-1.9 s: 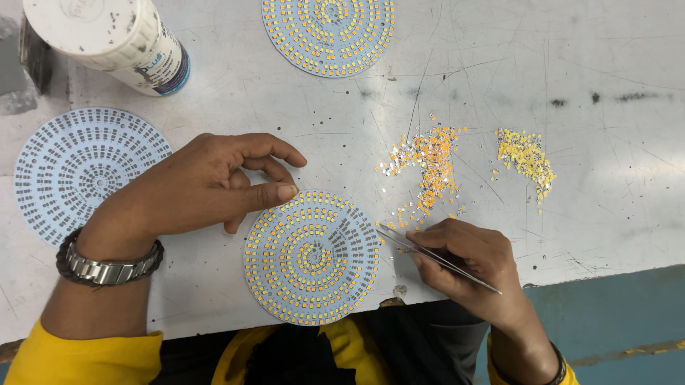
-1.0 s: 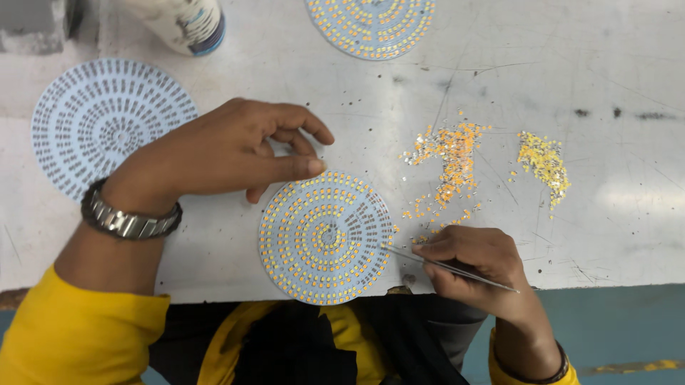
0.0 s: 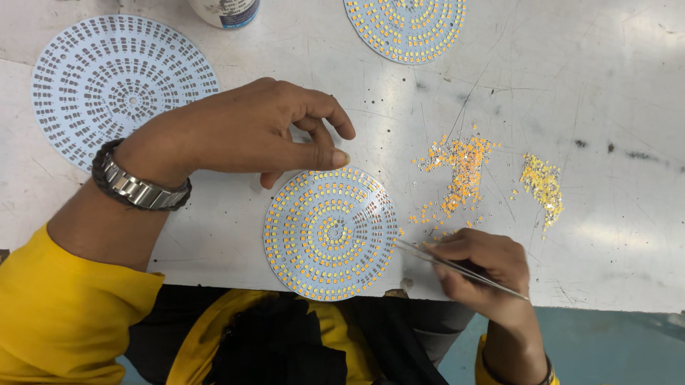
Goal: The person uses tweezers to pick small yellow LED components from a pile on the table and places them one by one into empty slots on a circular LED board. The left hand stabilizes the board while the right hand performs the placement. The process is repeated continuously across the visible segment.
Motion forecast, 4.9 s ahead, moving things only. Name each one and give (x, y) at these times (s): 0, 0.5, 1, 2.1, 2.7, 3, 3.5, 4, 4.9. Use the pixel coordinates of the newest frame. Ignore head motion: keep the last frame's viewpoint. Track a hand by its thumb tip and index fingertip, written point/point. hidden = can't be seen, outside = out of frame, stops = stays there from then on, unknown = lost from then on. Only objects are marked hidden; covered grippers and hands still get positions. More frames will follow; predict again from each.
metal tweezers: (461, 269) (464, 270) (462, 269) (462, 268) (458, 254) (454, 255) (526, 254) (521, 355) (564, 291)
left hand: (339, 166)/(343, 136) (347, 170)/(343, 138) (343, 170)/(344, 141) (345, 170)/(343, 140) (344, 162)/(341, 140) (349, 164)/(347, 137) (337, 167)/(337, 143) (330, 163)/(327, 143) (342, 170)/(335, 150)
right hand: (437, 264)/(438, 251) (441, 262)/(447, 250) (438, 261)/(444, 247) (440, 262)/(446, 247) (436, 259)/(433, 246) (434, 262)/(429, 246) (557, 270)/(534, 256) (535, 368)/(506, 353) (572, 280)/(552, 267)

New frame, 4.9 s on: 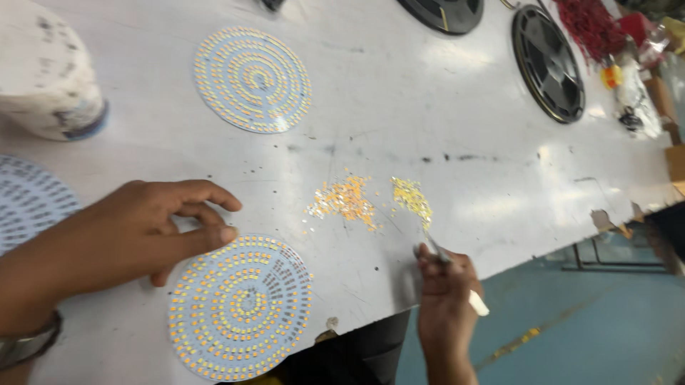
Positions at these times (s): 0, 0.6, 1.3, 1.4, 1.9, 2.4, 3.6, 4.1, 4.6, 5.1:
metal tweezers: (456, 274) (463, 213) (420, 254) (433, 250) (394, 328) (373, 314) (372, 313) (369, 317) (357, 349) (357, 334)
small bunch of yellow LED chips: (421, 209) (409, 199) (361, 251) (330, 272) stops
left hand: (242, 236)/(232, 217) (251, 233)/(237, 217) (235, 232)/(222, 214) (236, 231)/(222, 217) (238, 228)/(233, 212) (235, 238)/(235, 214) (237, 235)/(239, 213) (237, 237)/(237, 215) (236, 234)/(242, 209) (242, 227)/(240, 206)
right hand: (458, 263)/(443, 258) (474, 216)/(452, 207) (419, 246)/(406, 239) (434, 246)/(421, 237) (376, 325)/(375, 309) (349, 307)/(356, 293) (350, 309)/(355, 293) (347, 314)/(349, 296) (337, 340)/(338, 326) (330, 331)/(333, 315)

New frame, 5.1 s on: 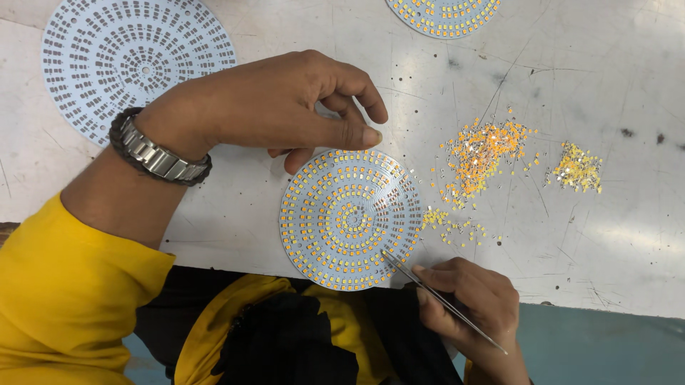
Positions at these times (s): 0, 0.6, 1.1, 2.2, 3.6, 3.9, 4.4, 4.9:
metal tweezers: (444, 303) (483, 294) (466, 285) (435, 335) (462, 314) (458, 308) (452, 325) (426, 328)
left hand: (370, 142)/(371, 121) (366, 145)/(367, 128) (359, 149)/(359, 131) (352, 147)/(359, 130) (343, 144)/(348, 126) (341, 145)/(348, 127) (346, 144)/(353, 130) (353, 146)/(359, 131)
right hand: (415, 286)/(424, 272) (456, 271)/(464, 259) (445, 269)/(453, 255) (413, 310)/(424, 301) (440, 291)/(454, 284) (438, 287)/(453, 282) (425, 298)/(436, 290) (403, 305)/(411, 296)

